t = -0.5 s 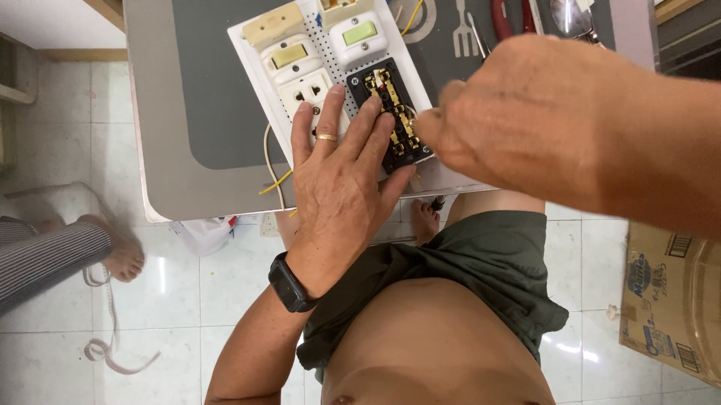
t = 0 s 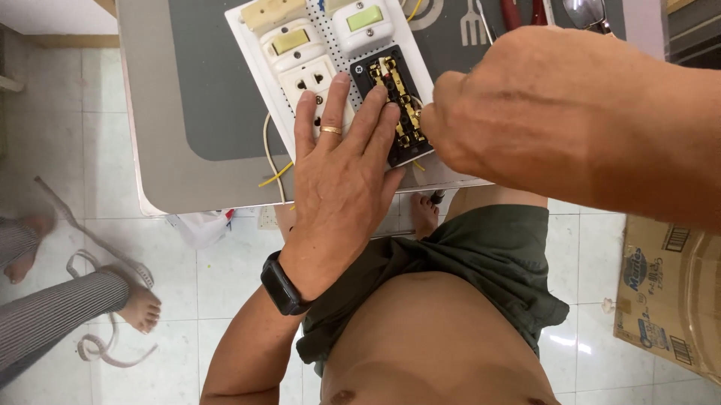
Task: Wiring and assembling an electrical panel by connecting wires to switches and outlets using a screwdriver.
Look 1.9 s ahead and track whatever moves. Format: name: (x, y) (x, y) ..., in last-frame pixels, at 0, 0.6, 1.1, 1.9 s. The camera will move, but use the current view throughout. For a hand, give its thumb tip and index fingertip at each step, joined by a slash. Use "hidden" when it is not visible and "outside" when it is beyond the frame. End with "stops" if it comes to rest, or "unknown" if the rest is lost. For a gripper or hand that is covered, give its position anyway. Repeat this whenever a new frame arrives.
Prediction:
left hand: (396, 168)/(392, 107) (395, 168)/(392, 108) (399, 168)/(396, 106) (416, 189)/(414, 128)
right hand: (500, 128)/(499, 132) (511, 132)/(517, 160) (522, 111)/(524, 154) (489, 167)/(469, 160)

